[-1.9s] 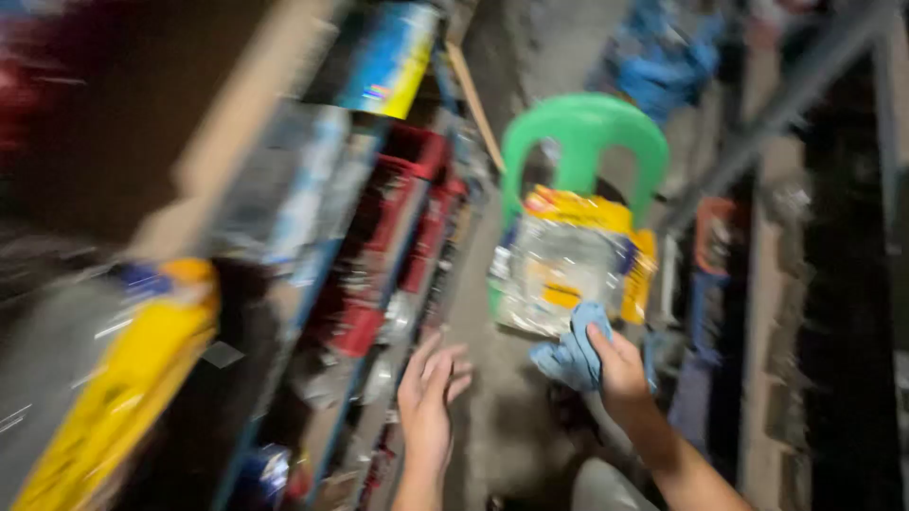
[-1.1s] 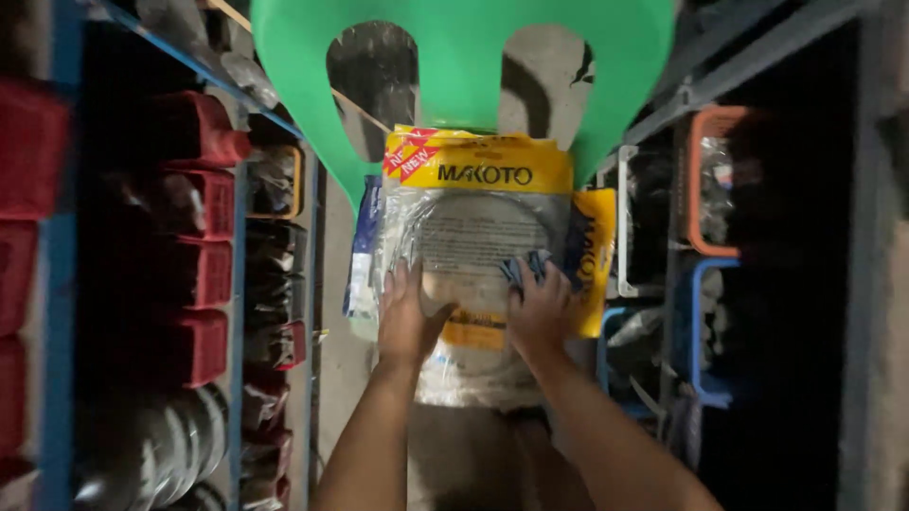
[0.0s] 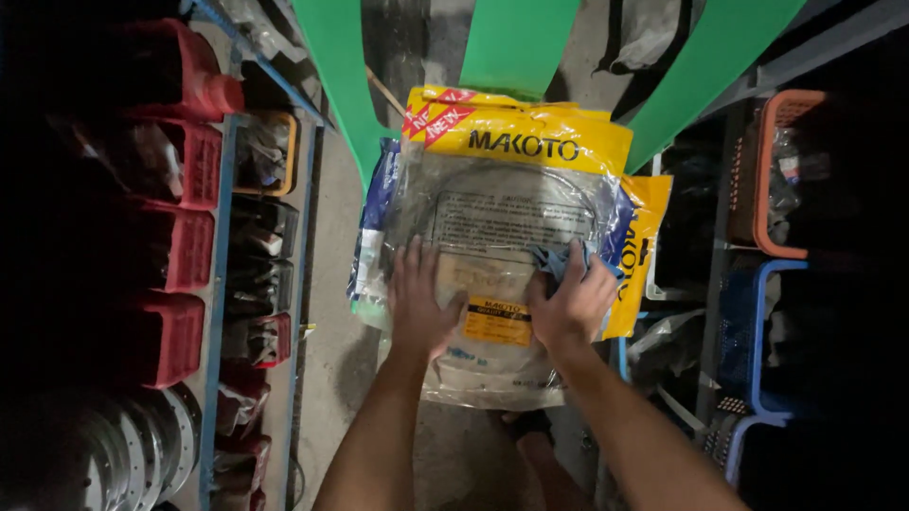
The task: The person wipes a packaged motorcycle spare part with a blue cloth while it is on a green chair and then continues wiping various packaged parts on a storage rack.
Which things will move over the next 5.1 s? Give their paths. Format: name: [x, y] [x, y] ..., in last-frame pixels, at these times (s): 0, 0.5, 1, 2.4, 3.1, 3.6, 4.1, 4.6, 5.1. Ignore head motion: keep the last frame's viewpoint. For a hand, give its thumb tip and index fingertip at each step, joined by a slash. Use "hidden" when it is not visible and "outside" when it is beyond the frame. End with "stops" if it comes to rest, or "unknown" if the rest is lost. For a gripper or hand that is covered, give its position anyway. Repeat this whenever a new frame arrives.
blue cloth: [562, 261] [564, 258] [574, 263] [539, 286] [518, 364] outside hidden hidden hidden
clear Makoto cable packet with yellow header: [500, 248] [500, 248] [500, 248] [521, 270] [537, 339] outside outside hidden hidden
left hand: [467, 298]/[436, 247] [469, 294]/[446, 243] [479, 290]/[445, 241] [477, 300]/[442, 292] [487, 385]/[486, 339] outside unknown
right hand: [538, 277]/[572, 241] [543, 273]/[579, 240] [549, 279]/[577, 243] [508, 335]/[502, 301] [504, 425]/[494, 385] outside unknown

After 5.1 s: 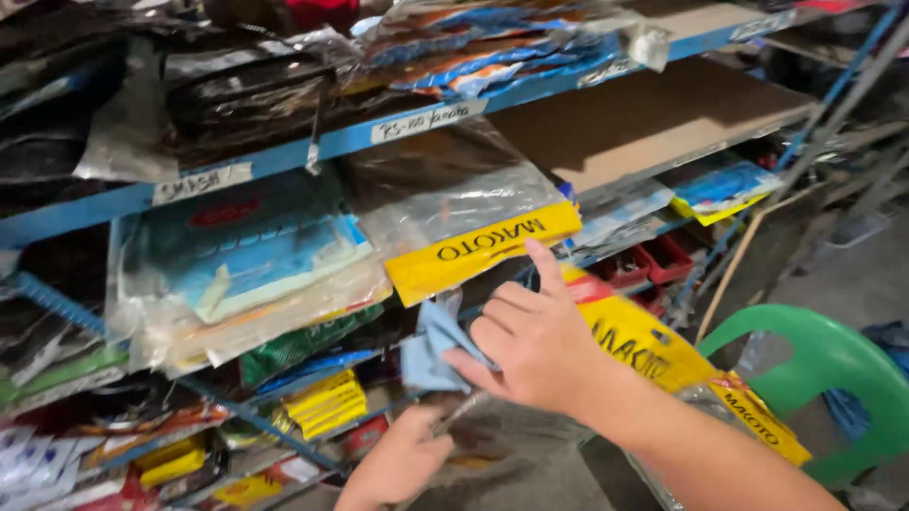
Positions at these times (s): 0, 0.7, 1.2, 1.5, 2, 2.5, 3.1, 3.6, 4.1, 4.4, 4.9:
blue cloth: [438, 351] [449, 402] [484, 386] [583, 322] [610, 291] [435, 410] [420, 390] [421, 400] [566, 337] [593, 342] [540, 359]
clear Makoto cable packet with yellow header: [568, 419] [512, 330] [469, 328] [451, 310] [468, 299] [467, 293] [472, 291] [475, 290] [457, 296] [467, 305] [454, 287]
left hand: [438, 444]/[473, 407] [466, 446]/[464, 399] [426, 394]/[408, 318] [394, 368]/[381, 310] [430, 405]/[443, 386] [408, 386]/[454, 362] [401, 385]/[436, 347] [409, 380]/[436, 349] [394, 376]/[416, 344] [385, 471]/[409, 393] [503, 388]/[528, 364]
right hand: [450, 343]/[492, 343] [479, 411]/[467, 360] [517, 389]/[508, 341] [588, 347]/[568, 333] [618, 315]/[611, 302] [450, 477]/[436, 430] [463, 430]/[440, 379] [451, 486]/[422, 435] [580, 369]/[575, 349] [602, 352]/[598, 338] [554, 406]/[544, 382]

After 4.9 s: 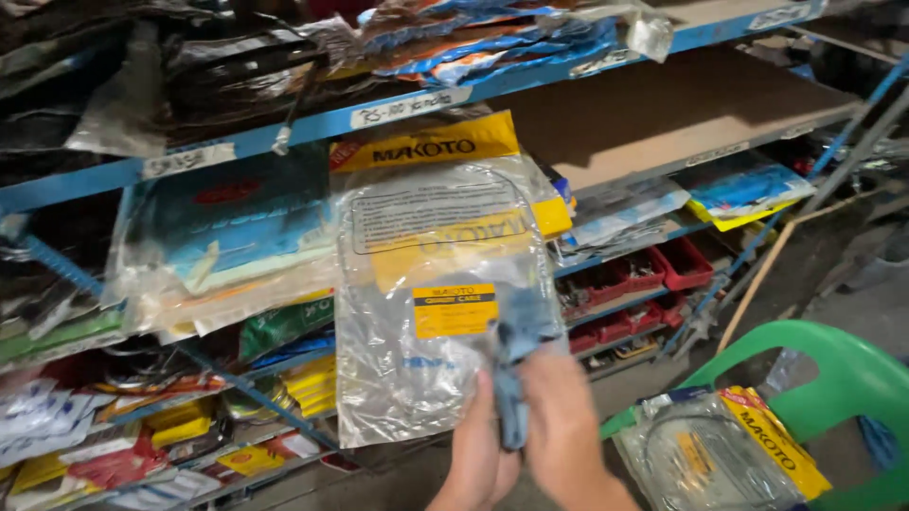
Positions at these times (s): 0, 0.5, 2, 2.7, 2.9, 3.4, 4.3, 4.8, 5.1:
blue cloth: [516, 352] [521, 299] [530, 341] [513, 344] [514, 340] [518, 238] [522, 251] [488, 371] [502, 320]
clear Makoto cable packet with yellow header: [440, 277] [432, 271] [427, 266] [428, 272] [430, 272] [438, 298] [438, 302] [431, 276] [429, 284]
left hand: [482, 379]/[512, 358] [459, 378]/[510, 368] [522, 391]/[519, 356] [508, 393]/[503, 366] [488, 385]/[499, 366] [484, 407]/[500, 404] [474, 414]/[476, 405] [492, 416]/[461, 384] [472, 402]/[482, 395]
right hand: [527, 400]/[517, 375] [539, 345]/[535, 315] [548, 379]/[550, 360] [538, 349]/[534, 335] [531, 349]/[531, 341] [535, 245]/[531, 245] [541, 254]/[542, 254] [500, 370]/[497, 360] [518, 322]/[518, 312]

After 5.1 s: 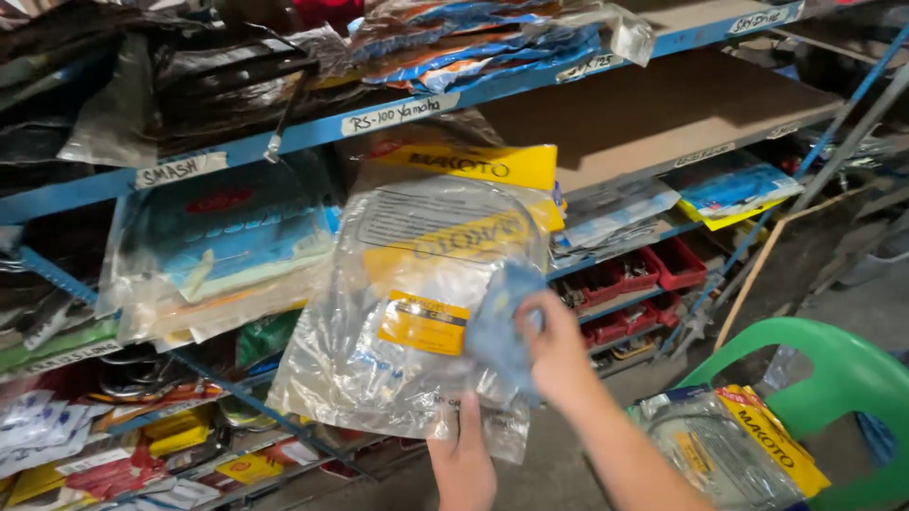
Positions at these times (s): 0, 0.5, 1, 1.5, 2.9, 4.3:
blue cloth: [501, 326] [492, 319] [421, 393] [444, 294] [488, 249] [511, 186]
clear Makoto cable packet with yellow header: [429, 291] [438, 293] [433, 281] [433, 298] [440, 296] [465, 291]
left hand: [472, 409]/[481, 402] [440, 403]/[452, 384] [407, 391]/[456, 361] [388, 394]/[438, 347] [388, 390]/[441, 356] [380, 372]/[412, 338]
right hand: [517, 329]/[517, 318] [515, 303]/[527, 285] [423, 461]/[401, 404] [463, 316]/[460, 279] [506, 255]/[511, 229] [502, 216]/[509, 187]

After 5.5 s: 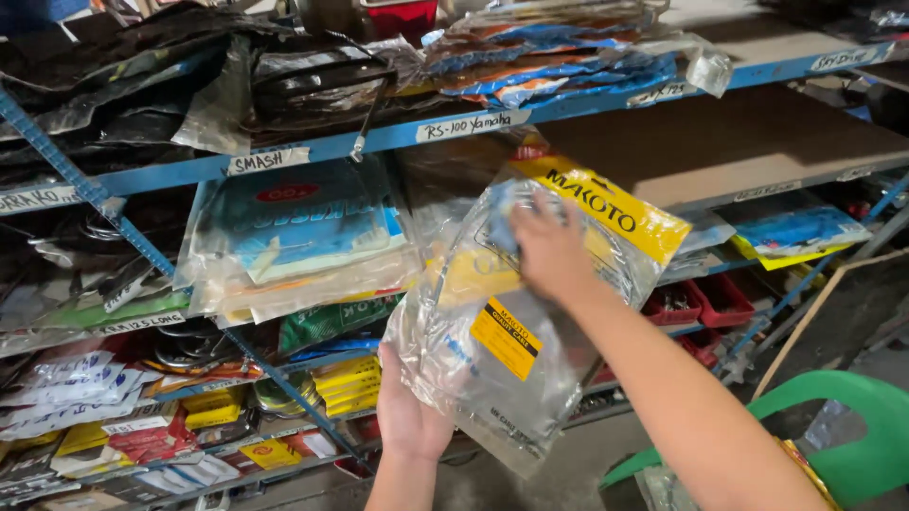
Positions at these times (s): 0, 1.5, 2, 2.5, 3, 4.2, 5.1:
blue cloth: [517, 216] [528, 200] [385, 336] [519, 193] [470, 273] [506, 218] [522, 340]
left hand: [383, 342]/[417, 309] [367, 345]/[405, 311] [362, 347]/[396, 318] [364, 342]/[401, 307] [354, 322]/[385, 288] [474, 421]/[459, 365] [424, 400]/[462, 378]
right hand: [529, 243]/[516, 207] [532, 238]/[532, 208] [396, 388]/[374, 370] [533, 226]/[519, 208] [458, 307]/[447, 285] [503, 255]/[493, 228] [524, 391]/[505, 359]

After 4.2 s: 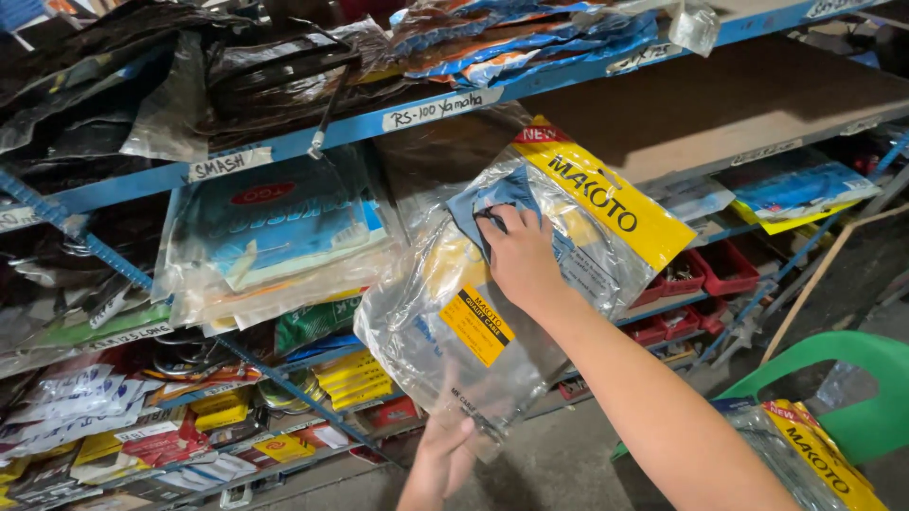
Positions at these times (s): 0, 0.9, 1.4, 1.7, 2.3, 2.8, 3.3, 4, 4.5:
blue cloth: [494, 207] [514, 333] [516, 332] [579, 235] [545, 219] [489, 284] [587, 229] [545, 153] [385, 285]
clear Makoto cable packet with yellow header: [508, 281] [502, 283] [497, 283] [483, 278] [461, 279] [452, 283] [437, 271] [440, 278] [451, 276]
left hand: [470, 417]/[455, 359] [420, 397]/[459, 373] [414, 392]/[453, 363] [395, 395]/[430, 369] [408, 407]/[404, 364] [493, 358]/[471, 320] [435, 347]/[466, 316] [472, 356]/[475, 330] [468, 358]/[468, 346]
right hand: [494, 245]/[482, 218] [518, 385]/[497, 354] [536, 370]/[511, 342] [587, 270]/[575, 248] [541, 252]/[532, 224] [506, 298]/[490, 270] [591, 260]/[575, 232] [542, 180]/[531, 161] [396, 326]/[372, 318]

